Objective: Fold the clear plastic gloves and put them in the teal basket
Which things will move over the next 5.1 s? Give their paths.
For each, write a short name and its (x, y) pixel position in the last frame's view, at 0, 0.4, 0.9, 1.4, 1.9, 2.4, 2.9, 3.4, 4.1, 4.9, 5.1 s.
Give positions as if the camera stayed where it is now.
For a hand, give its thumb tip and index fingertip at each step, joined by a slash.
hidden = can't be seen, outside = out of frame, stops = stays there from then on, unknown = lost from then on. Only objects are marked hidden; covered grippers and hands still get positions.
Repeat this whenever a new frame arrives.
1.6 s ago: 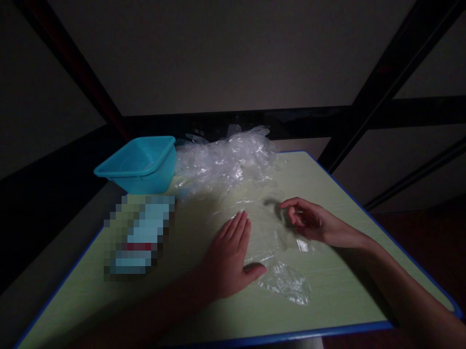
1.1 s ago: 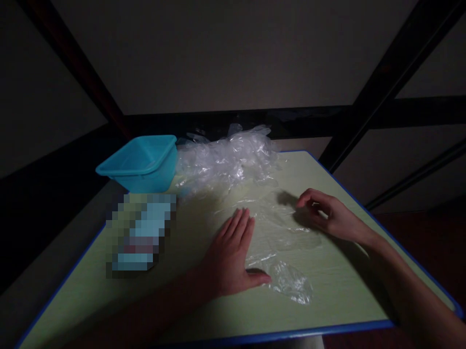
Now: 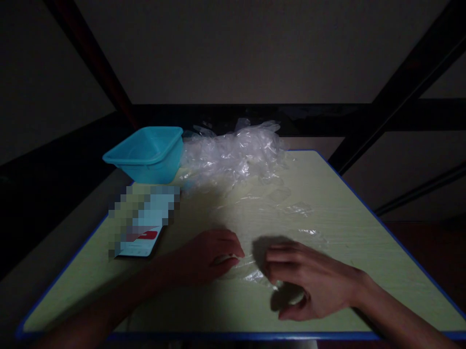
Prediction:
left hand: (238, 255)/(242, 262) (241, 295)/(235, 275) (238, 263)/(231, 274) (235, 262)/(244, 246) (238, 262)/(247, 243) (222, 270)/(231, 249) (220, 271)/(224, 254) (216, 265)/(223, 253) (252, 303)/(263, 268) (232, 316)/(252, 261) (223, 316)/(244, 262)
right hand: (278, 317)/(276, 295) (287, 286)/(271, 290) (281, 240)/(275, 231) (272, 232)/(267, 218) (262, 265)/(242, 242) (260, 273)/(244, 233) (266, 262)/(253, 222) (269, 254)/(258, 216) (262, 297)/(243, 241) (265, 305)/(244, 241) (263, 304)/(246, 241)

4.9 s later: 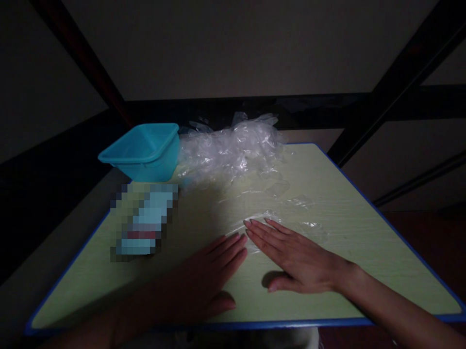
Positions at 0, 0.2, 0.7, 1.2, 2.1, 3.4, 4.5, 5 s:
left hand: (234, 308)/(252, 255) (226, 308)/(244, 257) (212, 311)/(232, 261) (253, 257)/(254, 220) (255, 237)/(256, 211) (265, 221)/(260, 205) (254, 211)/(256, 199) (252, 210)/(255, 194)
right hand: (266, 297)/(244, 236) (264, 295)/(246, 236) (265, 290)/(242, 244) (262, 214)/(248, 209) (262, 193)/(261, 185) (270, 196)/(263, 198) (266, 217)/(257, 198) (268, 211)/(261, 196)

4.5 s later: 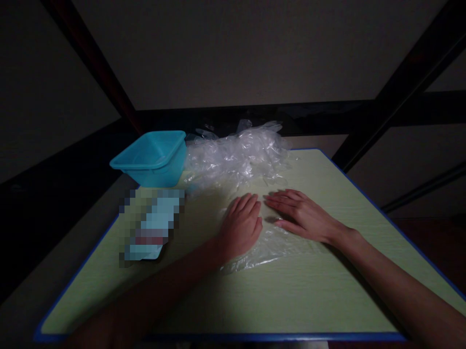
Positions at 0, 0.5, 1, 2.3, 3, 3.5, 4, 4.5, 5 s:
clear plastic glove: (266, 230) (266, 230) (269, 232) (259, 285) stops
left hand: (260, 217)/(262, 205) (257, 215)/(261, 200) (241, 242)/(249, 215) (222, 288)/(237, 275) (207, 324)/(223, 265) (219, 294)/(236, 259) (223, 286)/(237, 271) stops
right hand: (273, 224)/(263, 204) (274, 217)/(267, 202) (279, 209)/(275, 204) (278, 338)/(245, 312) (279, 328)/(255, 292) (287, 328)/(261, 290) outside/(261, 292) (276, 277)/(251, 274) (276, 261)/(261, 265)

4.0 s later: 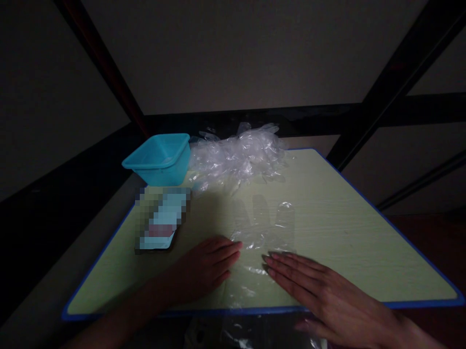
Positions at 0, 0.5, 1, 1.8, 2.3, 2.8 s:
left hand: (230, 269)/(242, 257) (231, 269)/(241, 257) (231, 269)/(241, 257) (230, 266)/(243, 257) (231, 263)/(241, 258) (230, 258)/(241, 253)
right hand: (292, 324)/(264, 273) (277, 259)/(255, 257) (277, 246)/(264, 248) (301, 304)/(273, 274) (302, 282)/(279, 264) (301, 280)/(274, 262)

